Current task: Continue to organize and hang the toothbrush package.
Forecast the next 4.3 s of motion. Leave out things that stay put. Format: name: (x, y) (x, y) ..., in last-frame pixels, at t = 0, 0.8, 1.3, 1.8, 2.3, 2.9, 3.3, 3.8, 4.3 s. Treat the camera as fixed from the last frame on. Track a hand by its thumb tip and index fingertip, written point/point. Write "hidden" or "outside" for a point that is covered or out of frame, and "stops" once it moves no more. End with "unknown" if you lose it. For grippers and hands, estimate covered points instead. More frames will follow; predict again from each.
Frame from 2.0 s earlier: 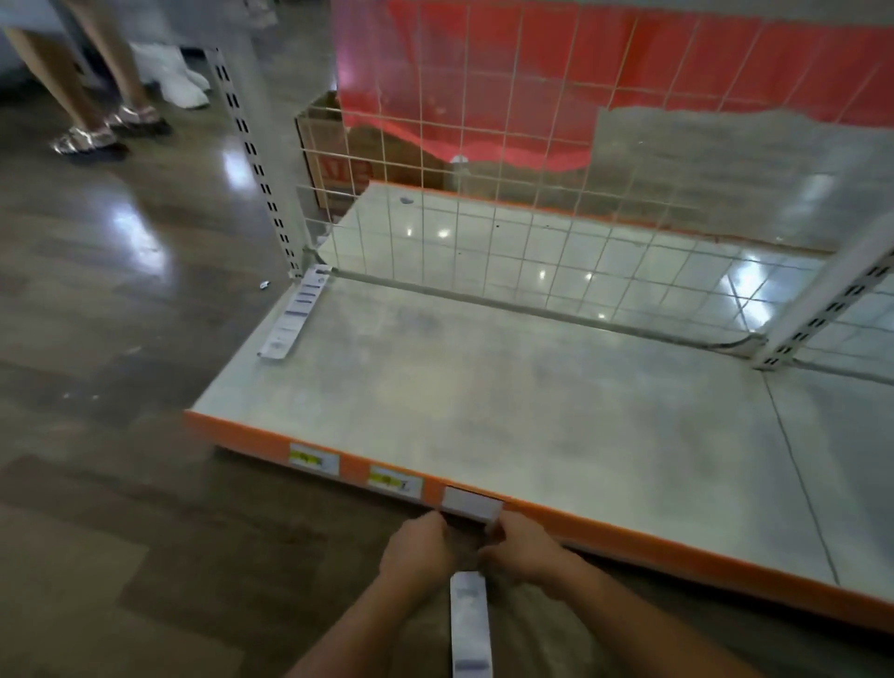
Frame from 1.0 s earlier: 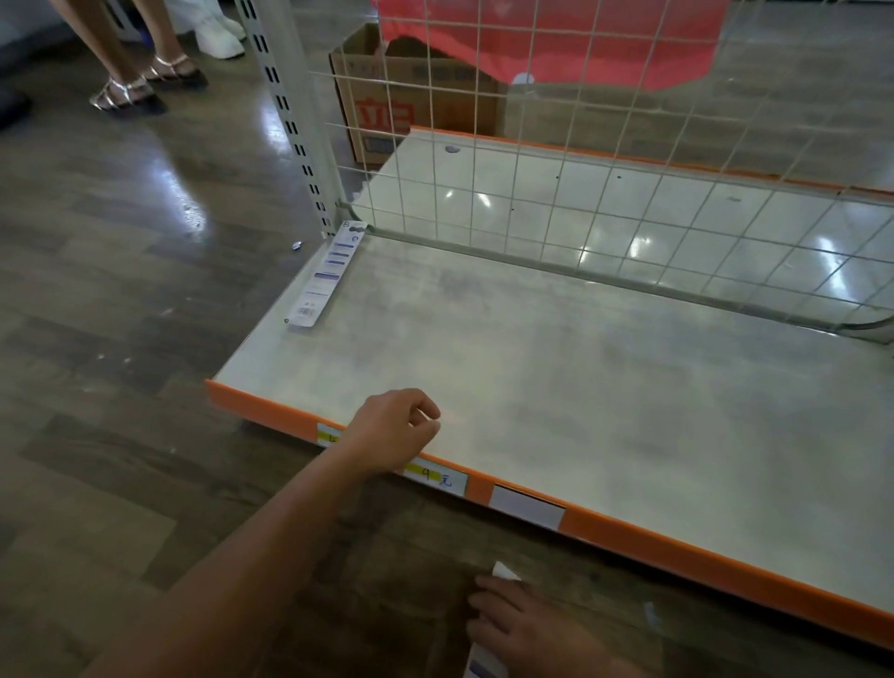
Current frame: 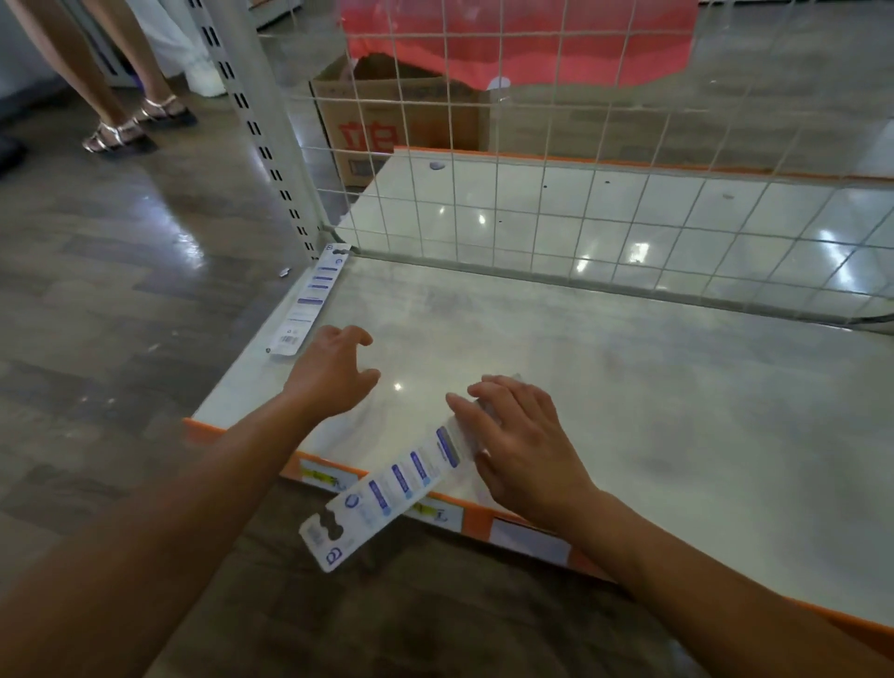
white toothbrush pack with teal-yellow bristles: (401, 479) (357, 374) (379, 332) (465, 237) hidden hidden hidden hidden hidden
white toothbrush pack with teal-yellow bristles: (309, 299) (315, 303) (359, 325) (403, 259) outside hidden hidden hidden hidden
left hand: (380, 369)/(368, 333) (313, 351)/(297, 342) (371, 357)/(339, 329) (411, 351)/(418, 282) (437, 209)/(410, 61) unknown
right hand: (465, 453)/(458, 395) (433, 417)/(450, 367) (427, 395)/(465, 360) (467, 323)/(518, 279) unknown

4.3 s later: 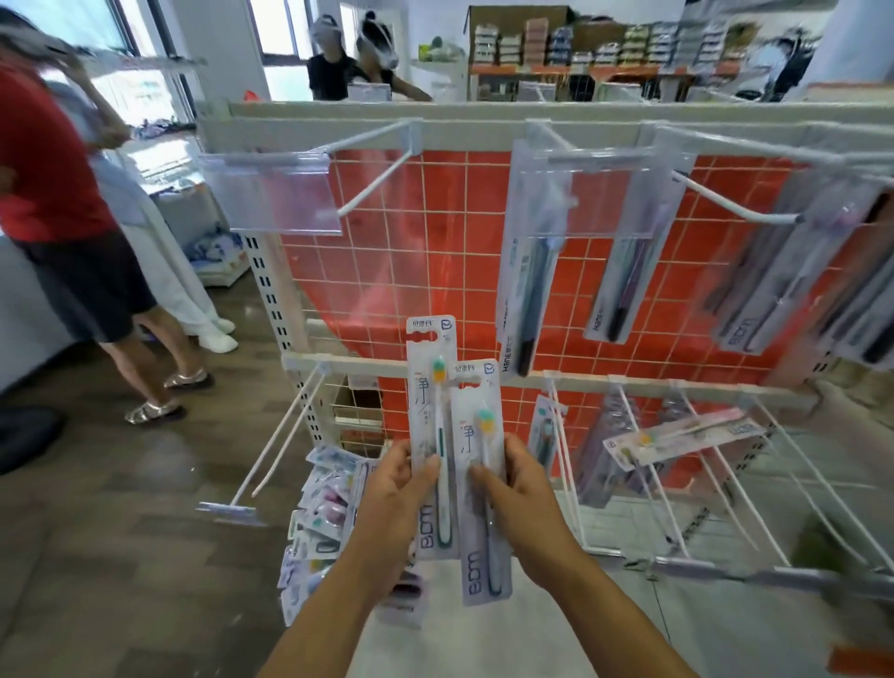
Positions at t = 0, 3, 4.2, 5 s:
white toothbrush pack with teal-yellow bristles: (479, 482) (307, 322) (404, 233) (410, 243)
white toothbrush pack with teal-yellow bristles: (433, 433) (357, 154) hidden hidden
left hand: (439, 457)/(444, 439) (357, 292)/(346, 313) (344, 344)/(347, 333) (366, 454)/(367, 437)
right hand: (470, 460)/(464, 438) (309, 310)/(324, 322) (404, 272)/(414, 278) (381, 497)/(384, 503)

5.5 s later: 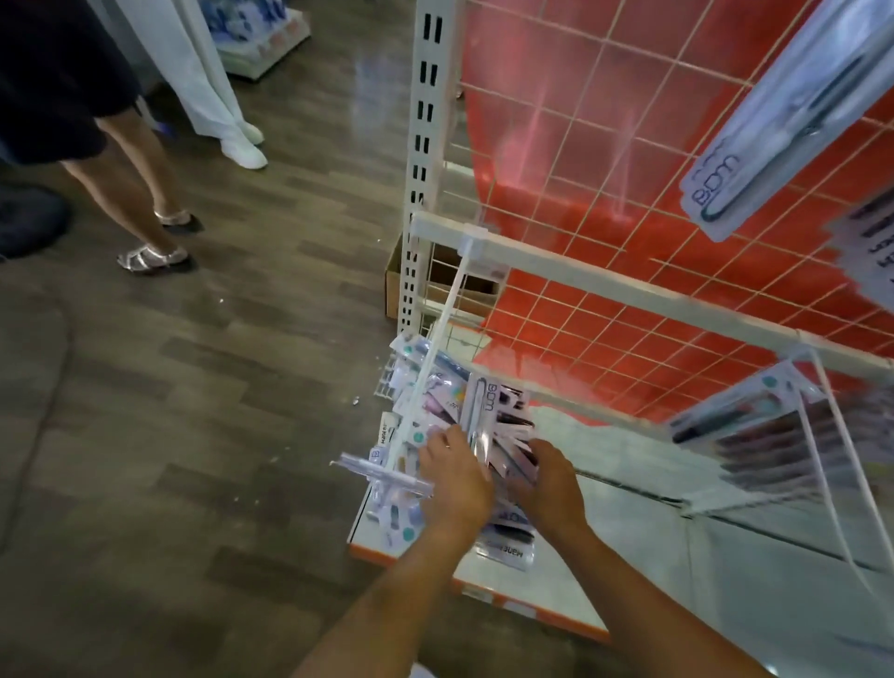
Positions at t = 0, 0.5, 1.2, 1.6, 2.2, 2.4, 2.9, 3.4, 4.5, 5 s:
white toothbrush pack with teal-yellow bristles: (479, 426) (474, 437) (474, 419) (563, 401) (668, 475) (720, 487) (821, 541) outside hidden outside
white toothbrush pack with teal-yellow bristles: hidden hidden (526, 408) (605, 397) (777, 388) (816, 376) (839, 384) outside outside outside
left hand: (482, 461)/(458, 429) (474, 475)/(435, 425) (480, 441)/(459, 415) (546, 413)/(548, 375) (628, 480)/(630, 380) (672, 472)/(663, 389) (823, 462)/(760, 403) outside/(854, 487) outside outside
right hand: (498, 474)/(516, 449) (503, 476)/(512, 441) (529, 473)/(569, 432) (576, 480)/(619, 457) (689, 485)/(735, 474) (720, 485)/(754, 463) (777, 480)/(800, 442) outside (863, 436)/outside (880, 379)/outside

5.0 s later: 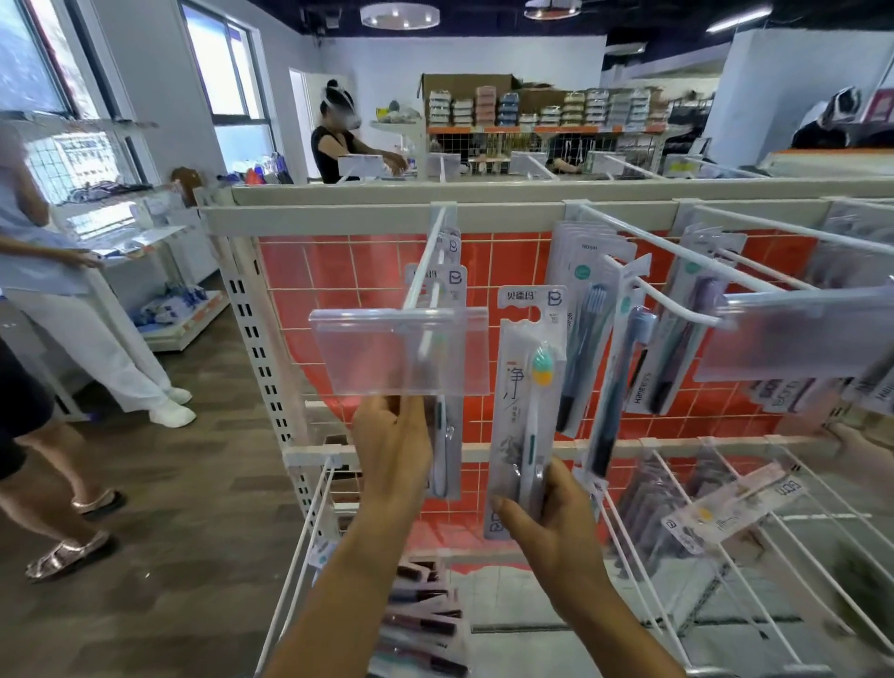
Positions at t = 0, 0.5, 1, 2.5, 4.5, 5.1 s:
white toothbrush pack with teal-yellow bristles: (444, 384) (442, 327) (440, 266) (440, 266) hidden hidden
white toothbrush pack with teal-yellow bristles: (524, 412) (519, 403) (475, 419) (446, 435) (444, 314) (439, 364)
right hand: (481, 493)/(497, 466) (485, 489)/(494, 456) (436, 525)/(452, 469) (434, 496)/(410, 464) (440, 380)/(433, 394) (435, 430)/(442, 434)

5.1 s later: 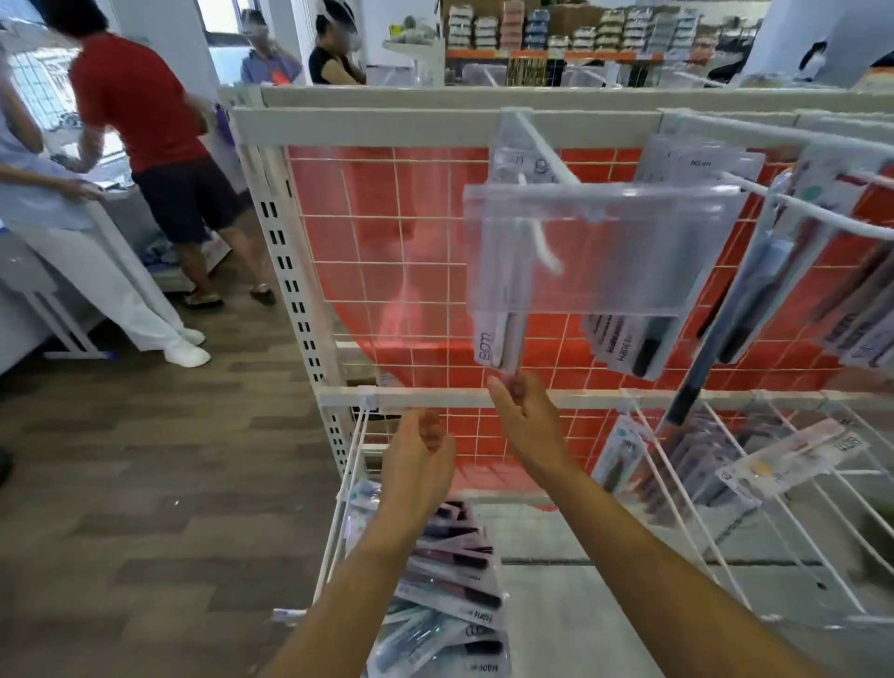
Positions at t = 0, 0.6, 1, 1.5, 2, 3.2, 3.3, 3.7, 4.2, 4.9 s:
pink and black toothbrush pack: hidden hidden (416, 579) (419, 591) (419, 607) (535, 559) (568, 565) (704, 569) (724, 569) (637, 546)
pink and black toothbrush pack: hidden (413, 543) (416, 555) (416, 558) (417, 569) (577, 519) (613, 524) (776, 535) (788, 540) (711, 549)
left hand: (452, 433)/(444, 410) (452, 551)/(445, 543) (421, 591)/(402, 593) (416, 591)/(393, 592) (411, 592)/(417, 591) (554, 539)/(551, 524) (591, 540)/(582, 518) (743, 550)/(712, 511) (748, 541)/(723, 518) (667, 545)/(643, 537)
right hand: (489, 375)/(494, 379) (461, 560)/(468, 540) (438, 575)/(453, 555) (448, 582)/(455, 553) (446, 591)/(443, 576) (583, 557)/(587, 549) (615, 556)/(615, 540) (752, 559)/(753, 530) (760, 543)/(758, 522) (699, 572)/(702, 562)

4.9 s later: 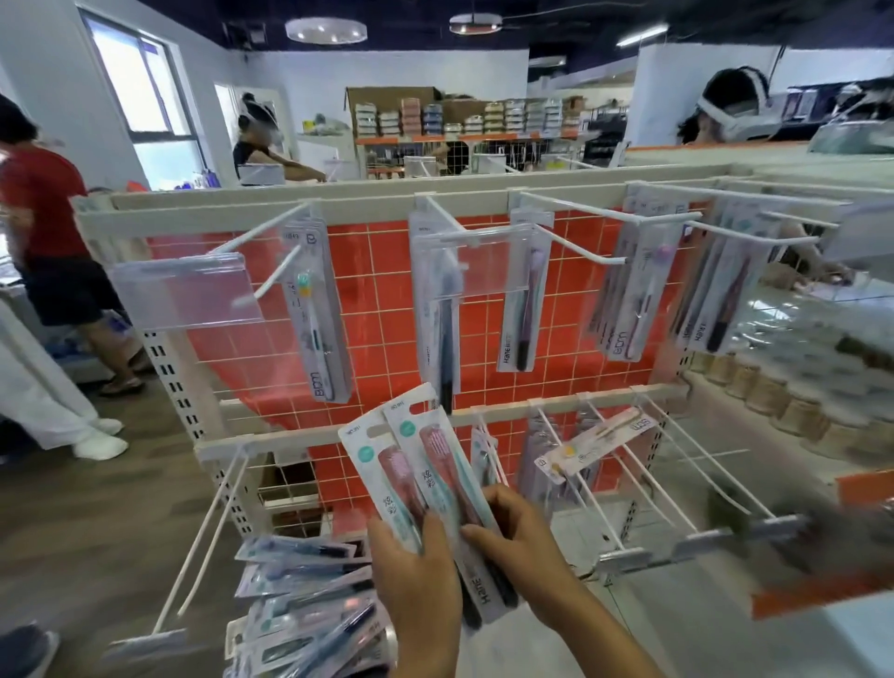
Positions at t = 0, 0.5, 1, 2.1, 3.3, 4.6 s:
pink and black toothbrush pack: (405, 510) (495, 483) (607, 451) (771, 394) (803, 372) (879, 341)
pink and black toothbrush pack: (453, 500) (547, 478) (650, 444) (843, 389) (837, 310) (808, 280)
left hand: (430, 506)/(410, 503) (524, 477)/(499, 461) (617, 434)/(616, 429) (803, 386)/(790, 361) (836, 357)/(803, 340) outside
right hand: (462, 525)/(462, 516) (539, 482)/(532, 463) (637, 449)/(635, 432) (836, 363)/(805, 367) (835, 294)/(807, 315) (854, 288)/(849, 299)

